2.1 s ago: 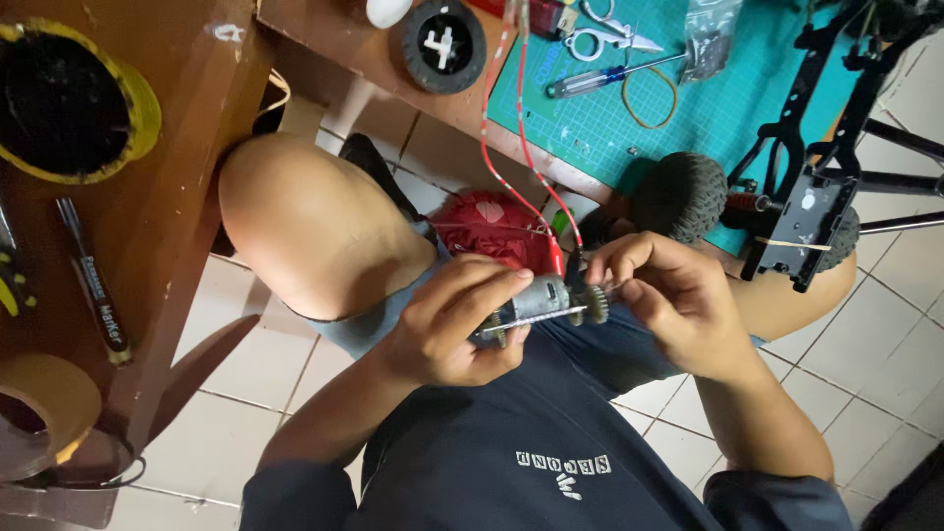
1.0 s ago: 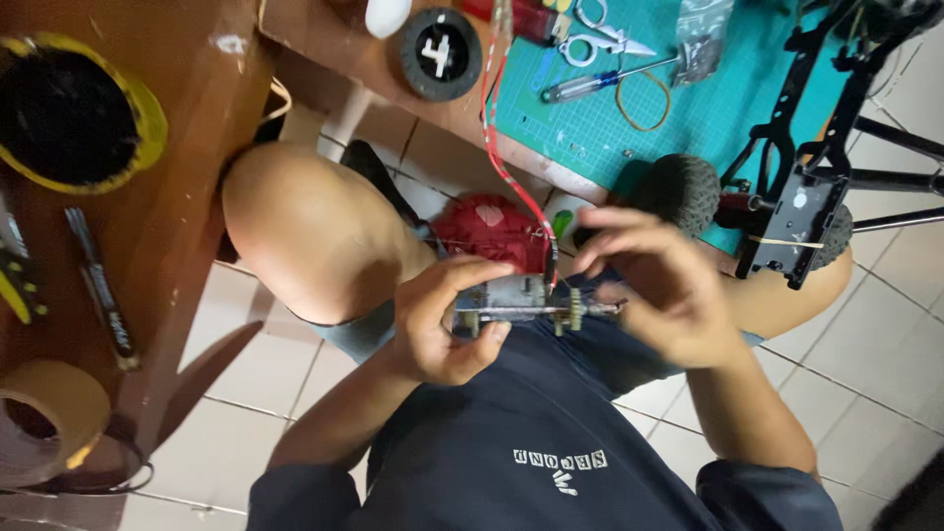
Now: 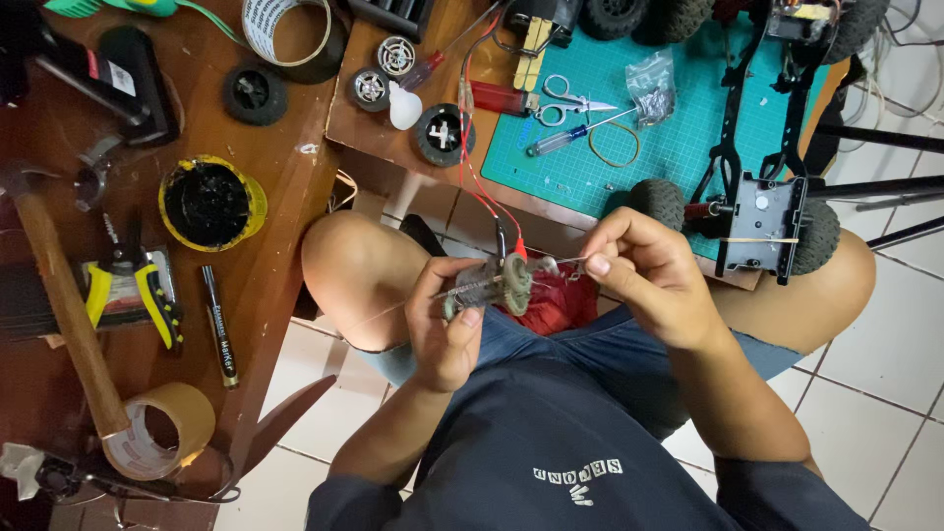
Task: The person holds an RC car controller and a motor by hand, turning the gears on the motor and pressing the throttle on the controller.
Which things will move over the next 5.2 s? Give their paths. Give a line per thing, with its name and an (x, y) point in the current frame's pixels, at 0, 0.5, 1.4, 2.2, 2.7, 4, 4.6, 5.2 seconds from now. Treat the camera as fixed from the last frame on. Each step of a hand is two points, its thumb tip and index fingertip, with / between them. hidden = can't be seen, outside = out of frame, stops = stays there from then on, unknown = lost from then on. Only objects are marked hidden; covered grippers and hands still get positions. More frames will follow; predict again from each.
small motor with gears: (490, 286) (464, 283) (468, 283) (489, 285) (541, 272) (540, 273) (557, 287) (568, 286)
left hand: (474, 310)/(474, 263) (448, 311)/(454, 262) (451, 306)/(466, 265) (475, 311)/(478, 270) (519, 301)/(503, 262) (523, 299)/(497, 258) (552, 310)/(517, 269) (563, 309)/(527, 268)
right hand: (598, 262)/(595, 258) (676, 208)/(677, 203) (524, 268)/(520, 258) (545, 258)/(537, 247) (592, 256)/(573, 227) (616, 275)/(606, 269) (633, 268)/(639, 255) (648, 277)/(650, 262)

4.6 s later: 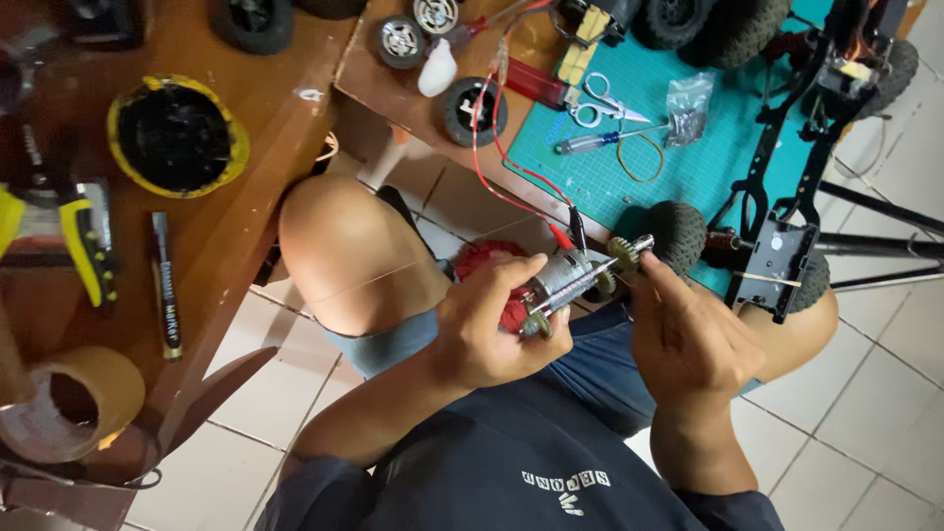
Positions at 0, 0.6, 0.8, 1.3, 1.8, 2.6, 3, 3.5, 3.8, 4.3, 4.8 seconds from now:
small motor with gears: (569, 280) (577, 281) (577, 280) (573, 280) (559, 269) (527, 272) (525, 274) (525, 275) (523, 274) (534, 273) (532, 268)
left hand: (562, 304)/(537, 257) (572, 304)/(547, 258) (571, 304)/(546, 259) (565, 304)/(542, 262) (552, 296)/(529, 252) (516, 298)/(502, 252) (517, 300)/(502, 253) (515, 301)/(502, 254) (515, 302)/(502, 253) (521, 298)/(508, 250) (529, 293)/(517, 245)
right hand: (643, 270)/(658, 259) (652, 281)/(660, 267) (656, 290)/(659, 280) (631, 301)/(627, 305) (659, 308)/(648, 317) (605, 324)/(616, 277) (621, 302)/(623, 263) (648, 290)/(660, 251) (618, 286)/(625, 244) (587, 280)/(583, 247) (576, 275)/(570, 240)

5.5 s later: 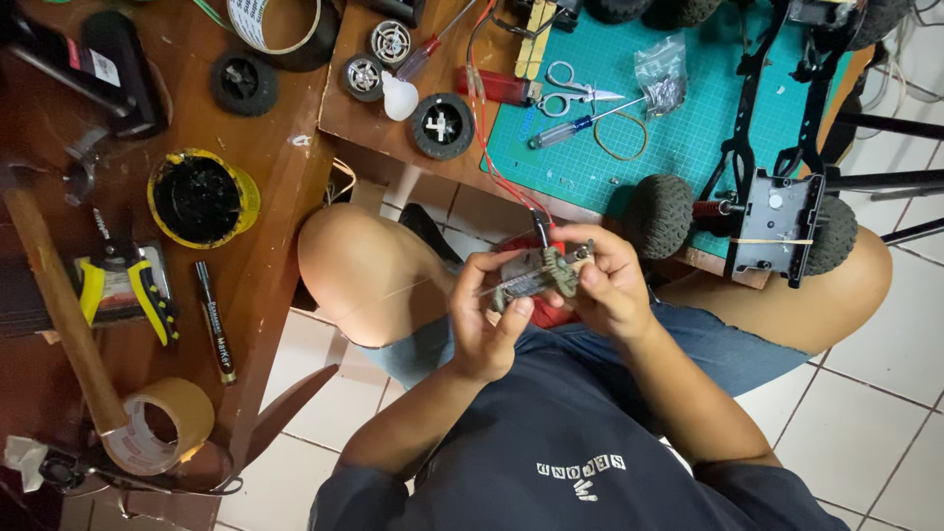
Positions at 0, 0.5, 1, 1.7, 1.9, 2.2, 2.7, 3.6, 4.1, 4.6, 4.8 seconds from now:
small motor with gears: (535, 276) (511, 275) (500, 262) (498, 265) (501, 266) (505, 259) (513, 252) stops
black RC controller: (81, 74) (81, 74) (81, 74) (81, 74) (81, 74) (81, 74) outside outside outside outside outside
left hand: (528, 299)/(520, 258) (500, 299)/(502, 254) (484, 294)/(488, 244) (502, 293)/(492, 249) (516, 305)/(492, 248) (427, 319)/(398, 260) (136, 101)/outside outside outside outside outside
right hand: (591, 271)/(556, 234) (563, 274)/(576, 284) (533, 275)/(558, 277) (521, 270)/(583, 269) (522, 269)/(581, 268) (531, 269)/(586, 265) (536, 262)/(584, 253) stops

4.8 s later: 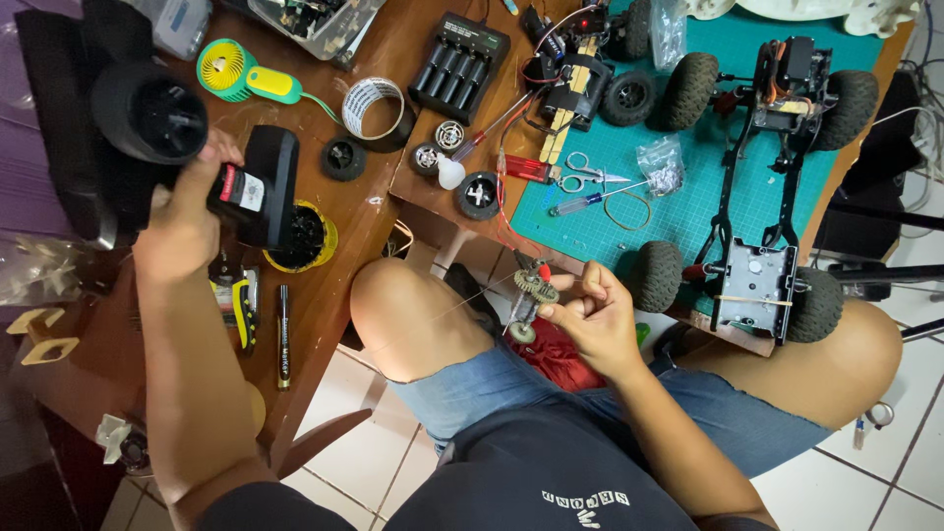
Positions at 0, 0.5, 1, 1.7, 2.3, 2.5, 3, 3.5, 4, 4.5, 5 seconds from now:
small motor with gears: (529, 298) (531, 299) (530, 299) (529, 299) (528, 300) (529, 300) (546, 306) (546, 321) (546, 337) (546, 353) (561, 347)
black RC controller: (140, 140) (152, 149) (175, 160) (293, 256) (314, 277) (371, 293) (461, 252) (469, 273) hidden hidden hidden
left hand: (214, 150)/(212, 157) (231, 160)/(228, 167) (245, 174)/(245, 180) (356, 278)/(358, 284) (374, 301)/(378, 292) (423, 344)/(434, 307) (463, 327)/(477, 266) (444, 334)/(473, 283) unknown
right hand: (549, 309)/(594, 299) (548, 308)/(594, 299) (545, 309)/(593, 301) (543, 311)/(591, 304) (543, 310)/(597, 310) (543, 310)/(599, 310) (543, 316)/(598, 314) (547, 335)/(555, 317) (557, 326)/(555, 293) (552, 325)/(550, 309) (559, 323)/(553, 302)

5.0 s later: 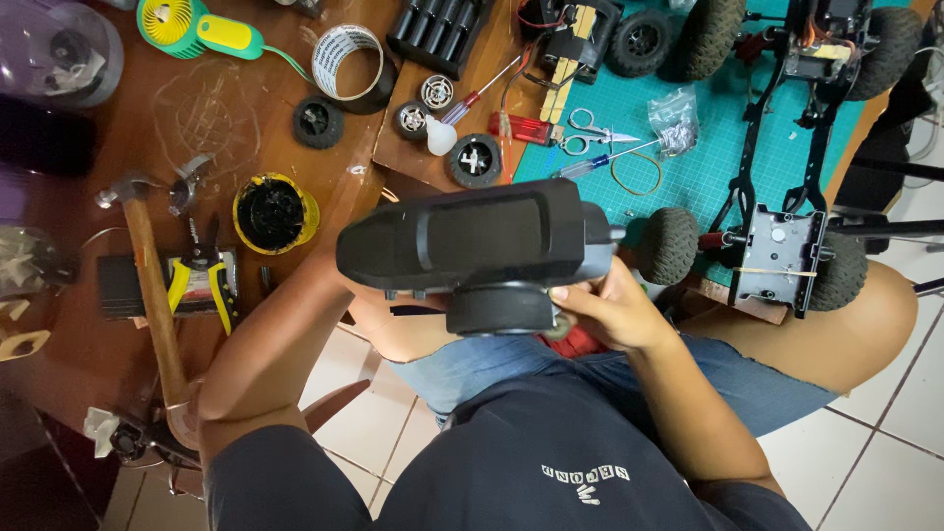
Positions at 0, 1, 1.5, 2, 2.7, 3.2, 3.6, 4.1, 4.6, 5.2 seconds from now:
small motor with gears: (561, 319) hidden hidden hidden (530, 308) (532, 319) (540, 322) (539, 318) (520, 306) (520, 274)
black RC controller: hidden (497, 267) (482, 282) (485, 318) (432, 266) (451, 293) (455, 305) (460, 320) (425, 309) (332, 373)
right hand: (558, 294)/(552, 272) (558, 320)/(552, 289) (568, 313)/(564, 293) (564, 336)/(556, 287) (546, 309)/(592, 303) (540, 314)/(584, 310) (540, 320)/(589, 313) (543, 321)/(594, 315) (541, 313)/(585, 306) (539, 283)/(581, 295)

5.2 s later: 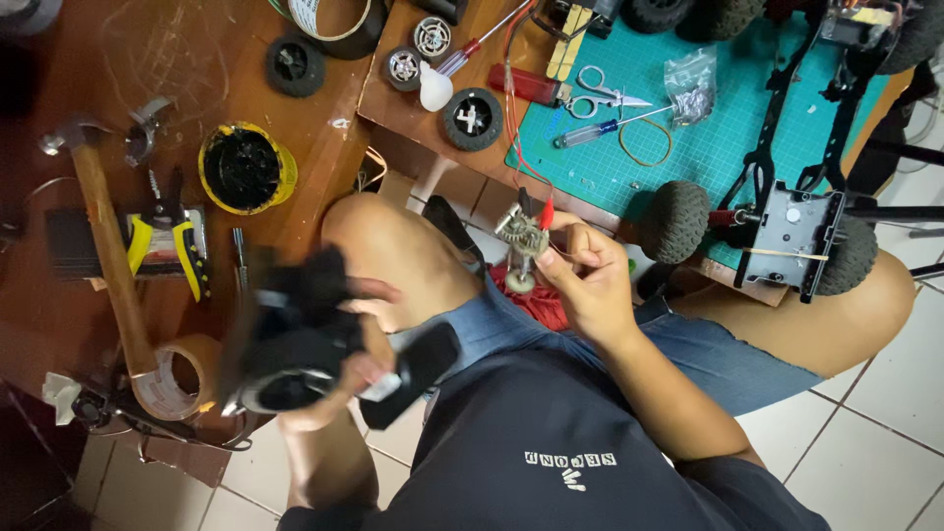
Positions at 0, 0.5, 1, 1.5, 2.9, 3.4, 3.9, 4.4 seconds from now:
small motor with gears: (522, 246) (535, 238) (540, 247) (540, 262) (545, 245) (543, 246) (536, 253) (541, 271)
black RC controller: (317, 347) (455, 300) (471, 300) (465, 288) (470, 283) (475, 293) (480, 330) (467, 358)
left hand: (492, 360)/(497, 292) (505, 343)/(522, 280) (517, 340)/(540, 283) (519, 342)/(548, 297) (484, 327)/(512, 293) (507, 328)/(533, 293) (503, 338)/(529, 301) (486, 353)/(504, 309)
right hand: (542, 257)/(585, 271) (554, 255)/(605, 272) (570, 259)/(619, 281) (713, 267)/(699, 300) (563, 288)/(575, 221) (563, 287)/(559, 236) (561, 282)/(551, 236) (555, 294)/(542, 253)

